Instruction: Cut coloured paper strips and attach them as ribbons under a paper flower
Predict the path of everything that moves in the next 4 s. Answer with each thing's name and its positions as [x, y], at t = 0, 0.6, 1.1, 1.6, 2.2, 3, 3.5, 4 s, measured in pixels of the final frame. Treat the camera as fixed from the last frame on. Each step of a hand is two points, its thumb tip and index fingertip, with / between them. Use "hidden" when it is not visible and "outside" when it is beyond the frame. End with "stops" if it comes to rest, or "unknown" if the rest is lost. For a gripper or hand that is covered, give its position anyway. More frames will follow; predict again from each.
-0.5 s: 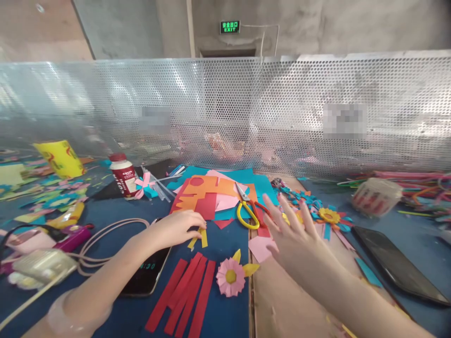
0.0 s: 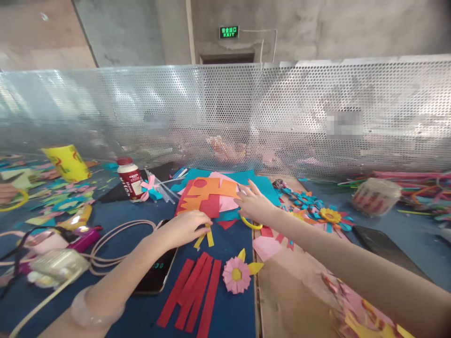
scissors with yellow and red handles: [247, 210] [245, 205] [246, 205] [246, 203] [234, 196] [211, 182] [236, 201] [250, 220]
left hand: [210, 227]/[213, 226] [209, 225]/[213, 218] [211, 227]/[215, 222] [211, 223]/[216, 219] [211, 203]/[208, 220] [182, 186]/[174, 213] [199, 202]/[189, 220] [204, 206]/[193, 227]
right hand: [240, 209]/[239, 202] [245, 199]/[251, 199] [253, 198]/[257, 206] [249, 194]/[250, 198] [223, 205]/[231, 203] outside unknown

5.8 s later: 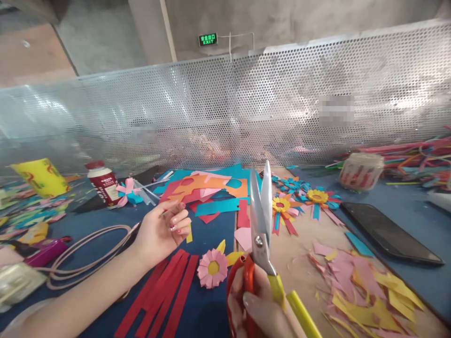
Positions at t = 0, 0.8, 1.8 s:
scissors with yellow and red handles: [262, 255] [254, 268] [257, 262]
left hand: [181, 205]/[179, 210] [187, 213]/[190, 215] [184, 210]/[185, 213]
right hand: [240, 282]/[232, 296] [230, 312]/[220, 305] [242, 305]/[227, 284]

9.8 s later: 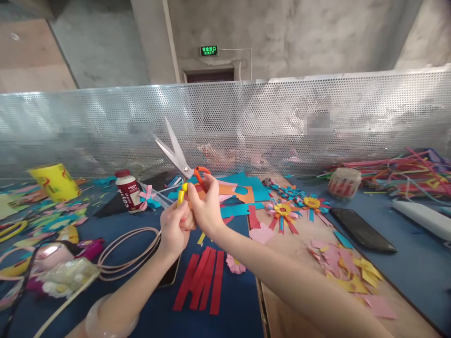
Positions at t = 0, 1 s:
right hand: [188, 187]/[201, 177] [190, 200]/[201, 191]

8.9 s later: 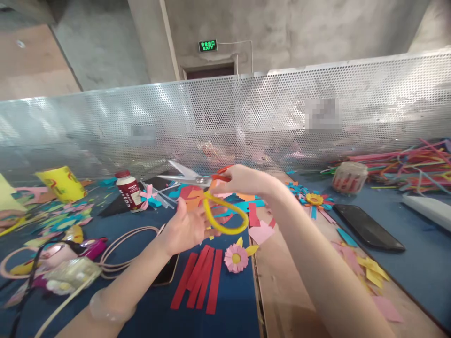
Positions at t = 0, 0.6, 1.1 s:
scissors with yellow and red handles: [206, 185] [324, 97] [324, 122]
left hand: [185, 197]/[218, 204] [222, 262]/[238, 230] [211, 325]/[236, 234]
right hand: [210, 190]/[217, 187] [345, 116]/[307, 153] [302, 124]/[302, 132]

